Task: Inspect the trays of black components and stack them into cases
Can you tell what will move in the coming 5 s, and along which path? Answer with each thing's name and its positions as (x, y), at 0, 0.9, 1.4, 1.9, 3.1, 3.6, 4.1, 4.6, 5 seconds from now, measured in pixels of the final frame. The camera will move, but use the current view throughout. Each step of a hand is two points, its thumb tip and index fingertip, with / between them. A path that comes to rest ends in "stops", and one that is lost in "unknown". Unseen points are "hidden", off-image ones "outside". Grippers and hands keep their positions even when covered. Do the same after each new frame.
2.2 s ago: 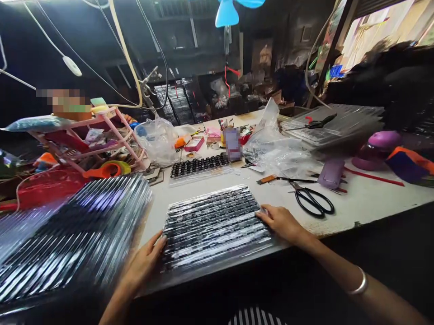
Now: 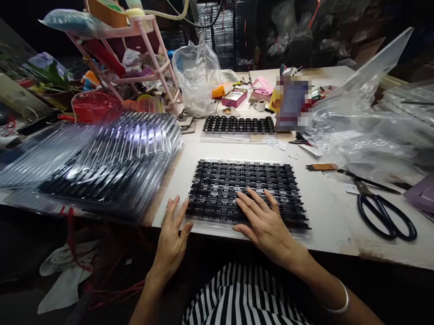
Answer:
clear tray of black components: (245, 192) (241, 192) (245, 194) (253, 226) (252, 219) (242, 212) (243, 206) (238, 206) (244, 210)
left hand: (189, 222)/(188, 200) (199, 207)/(192, 187) (187, 201)/(182, 188) (173, 233)/(173, 219) (171, 193)/(180, 181) (178, 198)/(185, 186) (175, 190)/(187, 182) (171, 194)/(179, 185) (179, 199)/(180, 185)
right hand: (236, 224)/(236, 200) (323, 209)/(316, 197) (316, 218)/(312, 203) (350, 261)/(342, 243) (362, 187)/(312, 181) (308, 195)/(293, 190) (327, 187)/(292, 179) (302, 190)/(283, 187) (302, 206)/(305, 196)

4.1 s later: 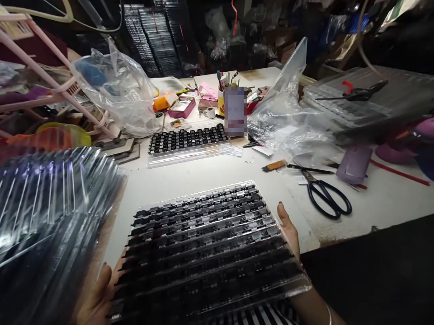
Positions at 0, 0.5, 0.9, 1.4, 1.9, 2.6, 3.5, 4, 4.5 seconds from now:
clear tray of black components: (205, 248) (201, 248) (208, 248) (208, 245) (209, 245) (209, 244) (206, 240) (204, 231) (205, 229)
left hand: (110, 261)/(133, 235) (105, 268)/(122, 242) (117, 272)/(123, 244) (125, 266)/(132, 236) (129, 260)/(123, 235) (130, 261)/(122, 236) (128, 259)/(128, 234) (121, 264)/(121, 243) (126, 260)/(122, 246)
right hand: (280, 198)/(249, 196) (261, 206)/(243, 207) (266, 218)/(267, 206) (268, 227)/(273, 209) (267, 214)/(258, 210) (265, 213)/(255, 214) (266, 209)/(252, 206) (265, 205)/(252, 200) (268, 205)/(257, 201)

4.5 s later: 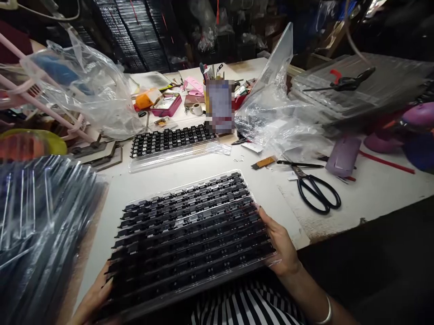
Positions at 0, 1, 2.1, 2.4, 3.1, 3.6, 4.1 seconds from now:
clear tray of black components: (191, 237) (194, 232) (188, 232) stops
left hand: (106, 277)/(104, 260) (110, 286)/(113, 255) (110, 287)/(105, 258) (113, 284)/(109, 259) (118, 280)/(117, 249) (103, 297)/(102, 264) (108, 294)/(106, 260)
right hand: (256, 207)/(243, 203) (261, 210)/(251, 205) (256, 206)/(238, 206) (258, 207)/(244, 200) (258, 209)/(243, 205) (261, 218)/(254, 210) (261, 215)/(252, 205)

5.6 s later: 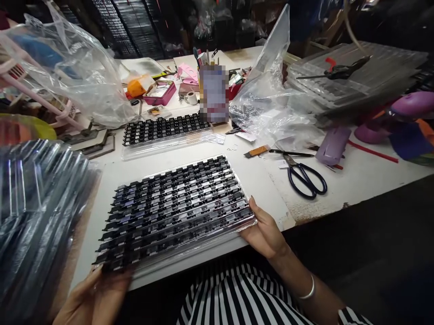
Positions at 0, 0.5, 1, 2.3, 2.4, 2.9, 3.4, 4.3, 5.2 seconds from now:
clear tray of black components: (178, 209) (179, 207) (180, 207) (177, 212) (177, 213) (173, 213) (167, 216) (173, 214) (172, 223)
left hand: (102, 267)/(102, 244) (90, 274)/(98, 248) (91, 277)/(102, 250) (94, 277)/(92, 266) (92, 278)/(90, 271) (85, 280)/(88, 276) (68, 285)/(81, 276) (75, 277)/(91, 255) (72, 278)/(91, 247)
right hand: (248, 196)/(233, 195) (253, 205)/(242, 194) (255, 202)/(243, 197) (256, 205)/(246, 199) (255, 205)/(245, 200) (255, 206)/(239, 215) (257, 209)/(237, 223) (261, 209)/(240, 228) (225, 269)/(213, 298)

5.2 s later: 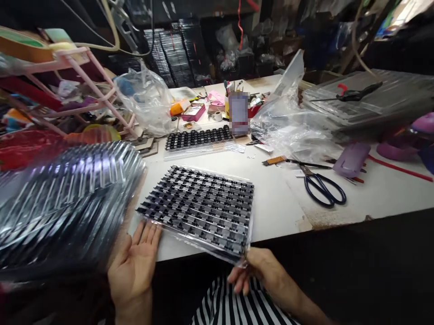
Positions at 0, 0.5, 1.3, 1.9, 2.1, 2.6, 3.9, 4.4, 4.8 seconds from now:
clear tray of black components: (202, 208) (192, 217) (211, 211) (208, 208) (206, 209) (206, 203) (207, 202) (206, 203) (204, 205)
left hand: (133, 235)/(142, 219) (166, 265)/(155, 245) (189, 184)/(189, 167) (151, 206)/(152, 198) (152, 198)/(153, 191) (131, 202)/(139, 190) stops
right hand: (245, 247)/(234, 272) (243, 194)/(238, 189) (241, 263)/(223, 249) (261, 191)/(257, 186) (257, 184)/(251, 178) (274, 177)/(261, 174) (282, 176)/(265, 175) (281, 177)/(263, 176) (259, 186)/(259, 177)

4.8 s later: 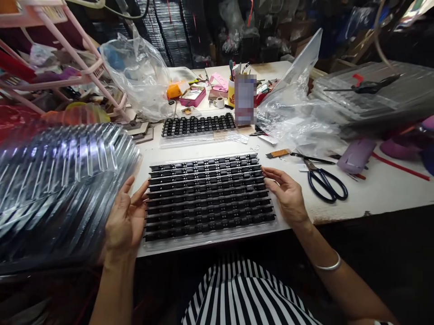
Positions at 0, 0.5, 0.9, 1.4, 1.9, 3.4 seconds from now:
clear tray of black components: (207, 198) (205, 199) (208, 199) (208, 203) (207, 192) (209, 210)
clear ribbed plastic lid: (68, 160) (68, 160) (68, 160) (68, 160) (68, 160) (96, 139)
left hand: (126, 190)/(134, 178) (125, 192)/(133, 178) (123, 194)/(135, 180) (132, 213)/(135, 198) (140, 223)/(139, 208) (162, 198)/(133, 178)
right hand: (266, 180)/(265, 169) (254, 186)/(259, 170) unknown

